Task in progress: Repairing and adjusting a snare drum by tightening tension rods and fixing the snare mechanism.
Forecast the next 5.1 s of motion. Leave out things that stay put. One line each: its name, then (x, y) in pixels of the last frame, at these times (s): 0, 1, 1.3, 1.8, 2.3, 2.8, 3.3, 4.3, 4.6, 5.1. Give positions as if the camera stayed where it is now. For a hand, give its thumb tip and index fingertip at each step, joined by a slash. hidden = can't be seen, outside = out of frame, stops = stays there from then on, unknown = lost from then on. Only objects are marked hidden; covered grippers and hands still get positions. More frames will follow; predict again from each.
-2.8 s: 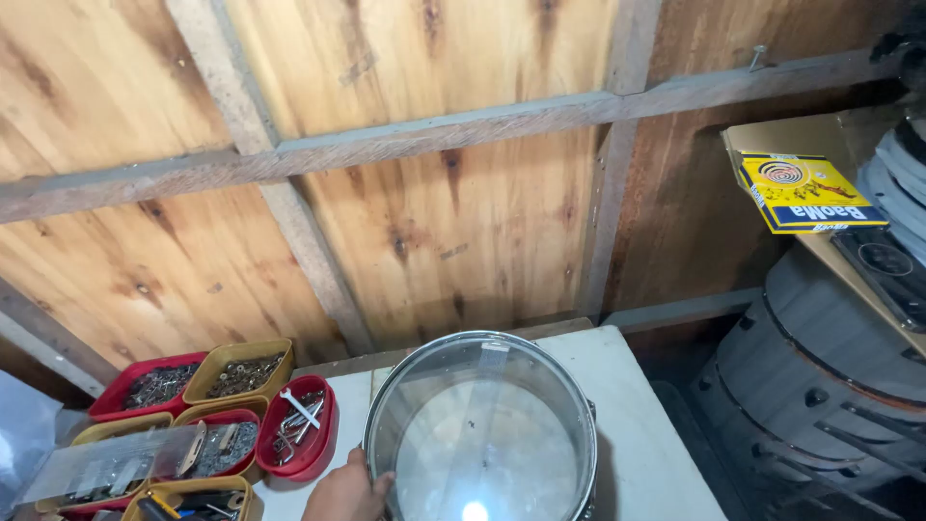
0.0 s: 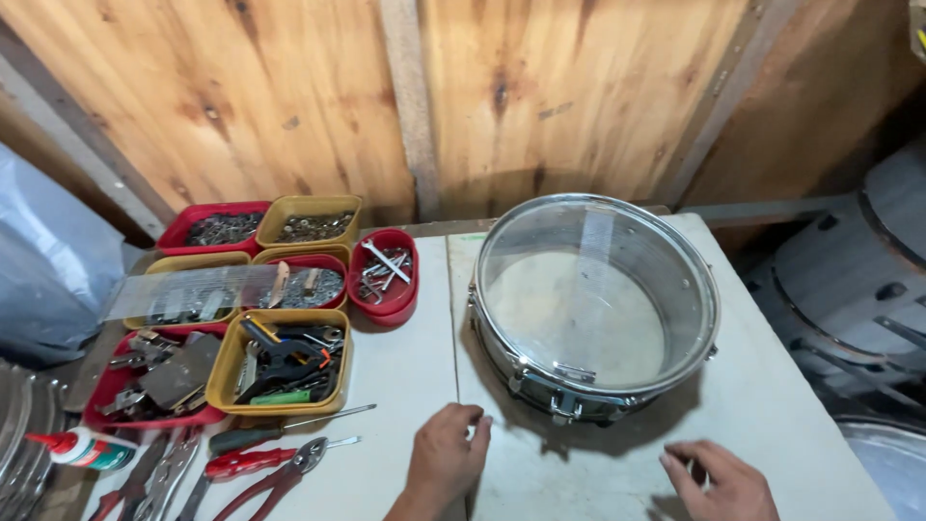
chrome snare drum with clear head: (593, 307) (594, 313) (605, 330) (597, 332) (593, 332) stops
slim silver wrench: (386, 262) (386, 262) (386, 262) (384, 262) (429, 310) (488, 373) (568, 459) (530, 358) (544, 403) (564, 473)
left hand: (486, 418)/(483, 413) (512, 371)/(508, 349) (555, 418)/(532, 389) (383, 267)/(392, 264) (379, 274)/(384, 269) (517, 462)/(523, 463) (554, 482)/(538, 494) (513, 359)/(516, 324) (618, 394)/(614, 351) (536, 506)/(526, 490)
right hand: (666, 451)/(668, 445) (581, 433)/(585, 416) (568, 439)/(573, 417) (590, 456)/(591, 431) (606, 424)/(598, 396) (684, 379)/(744, 357) (688, 386)/(733, 364) (691, 392)/(724, 357) (691, 390)/(735, 365) (689, 391)/(730, 366)

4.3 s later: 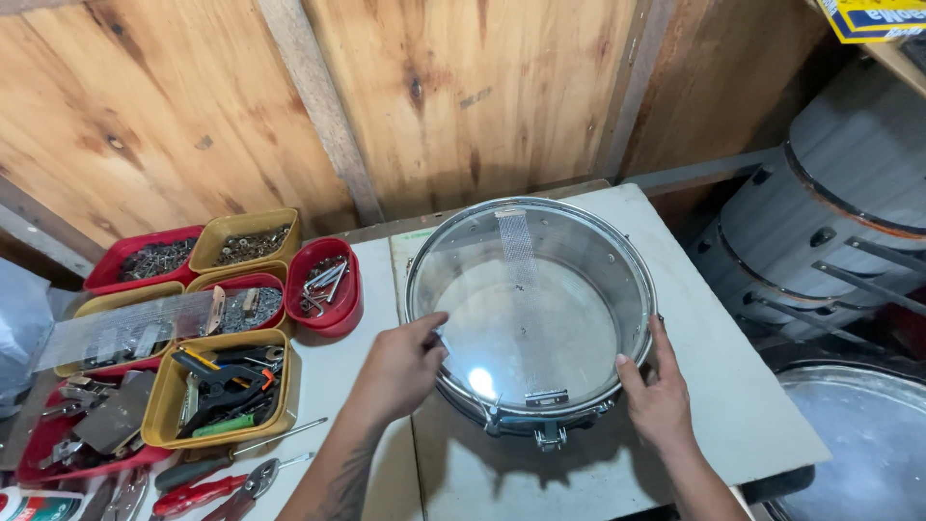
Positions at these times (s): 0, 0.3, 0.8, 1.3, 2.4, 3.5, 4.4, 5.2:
slim silver wrench: (443, 347) (463, 388) (495, 454) (453, 372) (450, 448) (402, 467) (364, 439) (416, 353)
left hand: (441, 349)/(445, 313) (545, 369)/(543, 328) (483, 488)/(474, 474) (438, 344)/(431, 329) (418, 479)/(420, 469) (390, 499)/(394, 496) (364, 467)/(368, 464) (464, 401)/(458, 374)
right hand: (623, 357)/(654, 318) (625, 354)/(667, 325) (624, 356)/(663, 326) (626, 355)/(666, 326) (626, 354)/(664, 326) (435, 370)/(434, 358) (410, 342)/(397, 338) (614, 336)/(658, 307)

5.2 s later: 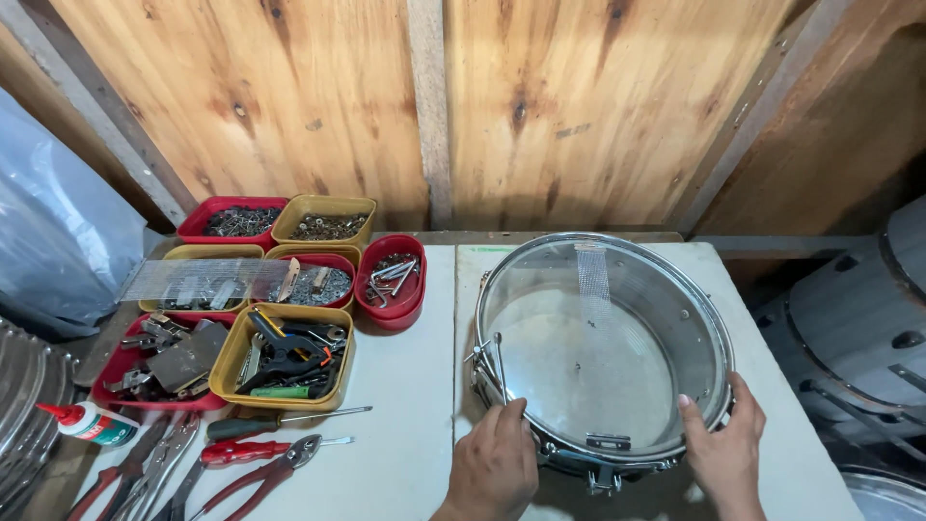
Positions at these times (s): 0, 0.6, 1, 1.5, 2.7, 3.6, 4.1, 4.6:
slim silver wrench: (501, 369) (490, 373) (463, 388) (463, 315) (516, 297) (443, 328) (516, 348) (500, 408)
left hand: (526, 427)/(522, 398) (525, 433)/(507, 395) (449, 427)/(448, 402) (460, 284)/(464, 293) (542, 306)/(529, 288) (423, 308)/(414, 299) (595, 372)/(566, 352) (531, 437)/(513, 415)
right hand: (688, 396)/(736, 377) (692, 401)/(744, 381) (690, 416)/(728, 398) (691, 417)/(739, 402) (692, 420)/(736, 398) stops

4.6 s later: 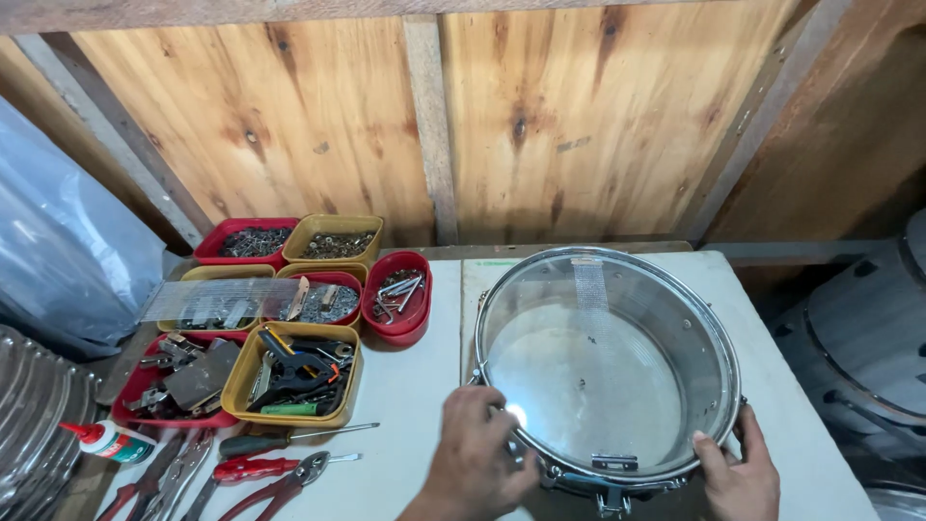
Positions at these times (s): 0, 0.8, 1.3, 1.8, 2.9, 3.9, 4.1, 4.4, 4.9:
slim silver wrench: (501, 423) (442, 363) hidden hidden hidden (463, 269) (495, 241) (506, 289) (447, 304)
left hand: (532, 452)/(513, 429) (406, 344)/(431, 336) (448, 398)/(490, 358) (476, 310)/(482, 308) (476, 290)/(486, 292) (460, 245)/(444, 241) (519, 234)/(502, 214) (571, 309)/(561, 311) (416, 317)/(414, 321)

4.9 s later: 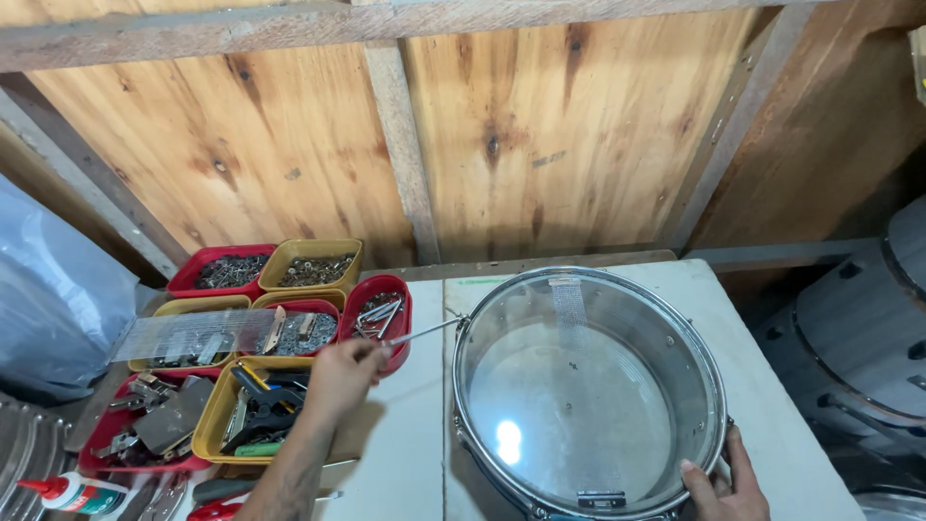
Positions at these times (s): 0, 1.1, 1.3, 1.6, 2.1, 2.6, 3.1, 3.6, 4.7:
slim silver wrench: (421, 333) (421, 339) (429, 304) (433, 320) (439, 351) (454, 289) (468, 327) (504, 369) (540, 277)
left hand: (389, 349)/(388, 352) (396, 352)/(391, 362) (409, 286)/(405, 287) (529, 283)/(506, 292) (423, 382)/(410, 373) (458, 265)/(453, 271) (546, 366)/(520, 377) (521, 398)/(499, 360) (514, 269)/(519, 268)

